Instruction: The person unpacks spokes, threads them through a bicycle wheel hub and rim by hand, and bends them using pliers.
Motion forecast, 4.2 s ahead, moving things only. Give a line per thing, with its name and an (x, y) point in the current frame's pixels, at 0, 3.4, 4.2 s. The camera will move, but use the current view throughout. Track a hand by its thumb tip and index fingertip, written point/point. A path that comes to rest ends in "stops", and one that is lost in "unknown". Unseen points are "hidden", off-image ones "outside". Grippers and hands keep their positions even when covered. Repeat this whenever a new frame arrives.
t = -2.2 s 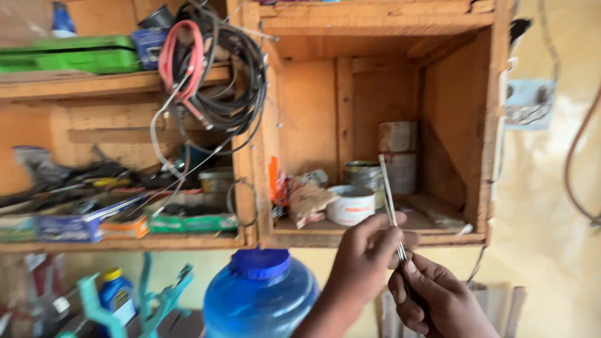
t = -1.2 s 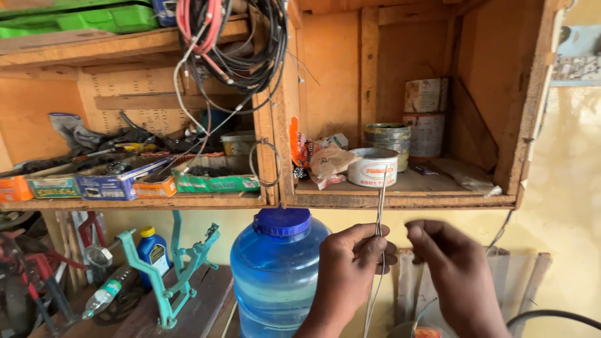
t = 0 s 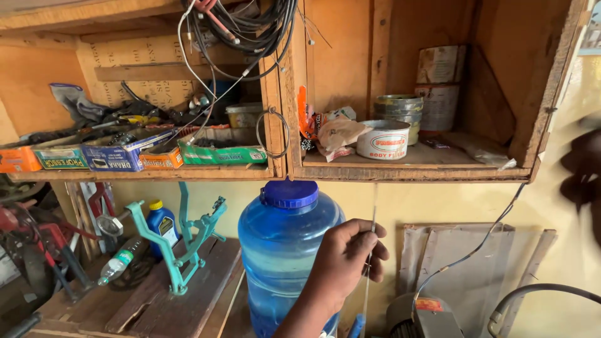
bunch of metal spokes: (370, 255) outside hidden
left hand: (372, 237)/(382, 239) outside unknown

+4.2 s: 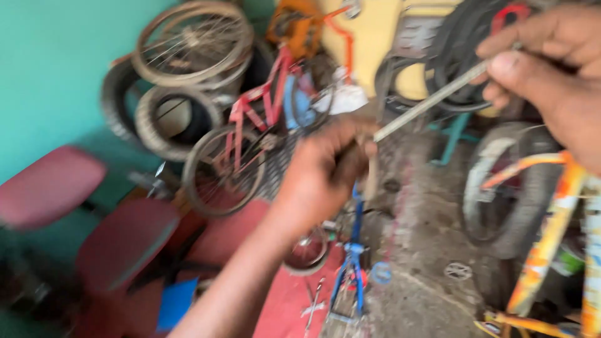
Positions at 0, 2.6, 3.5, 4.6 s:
bunch of metal spokes: (427, 103) (194, 172) (263, 90) (317, 209)
small red wheel rim with hub: (304, 249) (304, 249) (304, 249) (318, 247)
left hand: (370, 148)/(376, 135) (199, 165)/(199, 168) (259, 92)/(259, 94) (314, 214)/(313, 215)

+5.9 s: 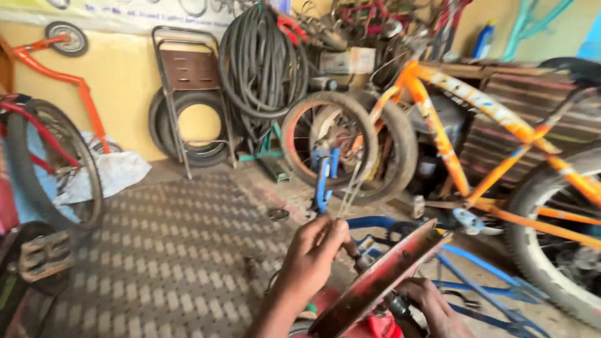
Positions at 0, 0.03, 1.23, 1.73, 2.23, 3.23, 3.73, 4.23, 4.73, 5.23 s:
bunch of metal spokes: (345, 205) (358, 202) hidden (440, 254) (442, 253) (403, 224) (408, 222) (396, 220) (400, 253) (399, 254)
small red wheel rim with hub: (380, 282) (394, 275) (461, 260) (451, 272) (445, 291) (422, 292) (425, 295) (422, 297) (433, 303) (435, 303)
left hand: (341, 224)/(345, 241) (352, 223)/(355, 241) (425, 279)/(417, 285) (443, 263)/(443, 246) (444, 290)/(455, 287) (411, 254)/(424, 268) (412, 253)/(425, 269) (403, 247)/(420, 253) (407, 257)/(410, 246) (402, 255)/(404, 248)
right hand: (391, 316)/(393, 289) (399, 312)/(402, 286) (451, 265)/(452, 253) (448, 285)/(452, 260) (435, 302)/(433, 284) (428, 299)/(430, 261) (430, 302)/(431, 262) (425, 300)/(433, 266) (436, 303)/(448, 259) (439, 302)/(450, 254)

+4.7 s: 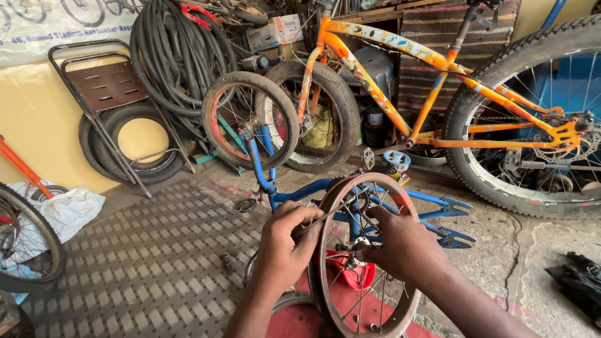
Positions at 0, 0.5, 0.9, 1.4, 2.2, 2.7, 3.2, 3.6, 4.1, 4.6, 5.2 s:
bunch of metal spokes: (312, 223) (314, 223) (313, 209) (291, 198) (335, 205) (333, 184) (320, 181) (306, 186) (290, 191) stops
small red wheel rim with hub: (364, 257) (367, 256) (373, 241) (362, 238) (390, 223) (368, 212) (362, 186) (381, 233) (358, 225) (357, 218) (354, 219)
left hand: (318, 225)/(320, 214) (317, 223)/(317, 216) (320, 206)/(320, 201) (315, 202)/(327, 199) (348, 205)/(343, 208) (360, 200)/(341, 198) (363, 212)/(332, 196) (298, 184)/(283, 177) (323, 204)/(321, 207) stops
right hand: (364, 257)/(371, 212) (365, 256)/(370, 207) (364, 240)/(379, 192) (366, 236)/(374, 190) (379, 218)/(378, 195) (410, 192)/(409, 163) (427, 151)/(434, 128) (427, 166)/(416, 142) (351, 180)/(357, 175) (334, 178)/(337, 178) (334, 180)/(335, 180)

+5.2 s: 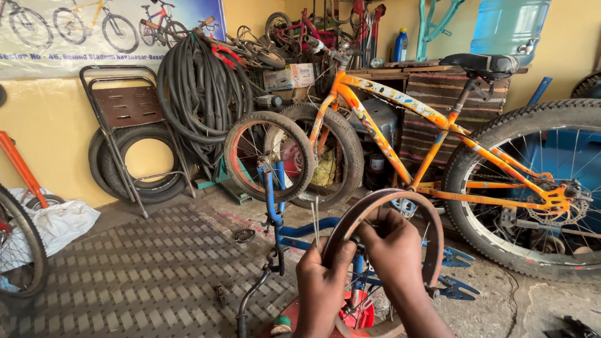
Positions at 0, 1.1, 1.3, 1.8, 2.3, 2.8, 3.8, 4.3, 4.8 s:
bunch of metal spokes: (316, 229) (311, 227) (319, 217) (319, 220) (302, 218) (294, 232) (300, 233) (252, 239) (261, 232)
small red wheel rim with hub: (380, 263) (385, 258) (392, 258) (399, 266) (376, 256) (371, 265) (373, 270) (359, 232) (369, 238)
left hand: (349, 244)/(347, 252) (346, 240)/(346, 237) (352, 237)/(351, 234) (357, 238)/(355, 231) (338, 234)/(338, 236) (327, 248)/(331, 249) (334, 246)/(336, 244) (292, 240)/(299, 237) (286, 238)/(295, 239)
right hand: (362, 223)/(362, 223) (371, 208)/(364, 211) (376, 210)/(374, 209) (382, 209)/(377, 208) (362, 206)/(356, 206) (347, 219)/(345, 220) (350, 225)/(354, 224) (418, 232)/(403, 227) (378, 255)/(388, 226)

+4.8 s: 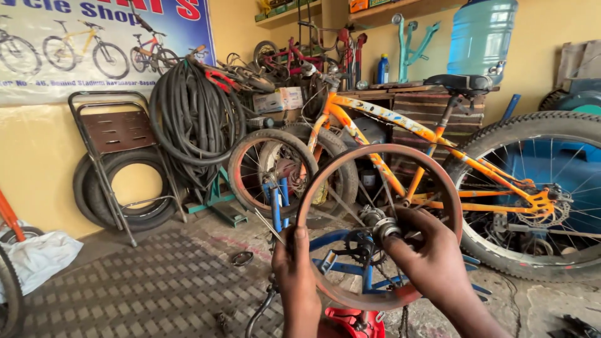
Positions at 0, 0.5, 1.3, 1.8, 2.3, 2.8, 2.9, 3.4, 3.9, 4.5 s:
bunch of metal spokes: (271, 228) (268, 223) (258, 242) (281, 227) (307, 226) (319, 217) (335, 253) (448, 212) (485, 284) (455, 251)
small red wheel rim with hub: (379, 225) (372, 239) (370, 213) (338, 228) (346, 250) (348, 257) (344, 268) (350, 317) (377, 292) (395, 278)
left hand: (297, 232)/(306, 234) (314, 234)/(313, 234) (301, 237)/(302, 234) (321, 232)/(314, 231) (327, 246)/(318, 243) (337, 250)/(324, 244) (341, 252)/(326, 249) (325, 296)/(322, 298) (322, 282)/(325, 282) (319, 280)/(307, 274)
right hand: (391, 239)/(395, 213) (392, 258)/(379, 220) (372, 240)/(389, 216) (417, 223)/(413, 207) (316, 248)/(318, 240) (316, 240)/(325, 243) (334, 213)/(339, 218) (445, 207)/(444, 209) (479, 253)/(470, 257) (458, 265)/(451, 271)

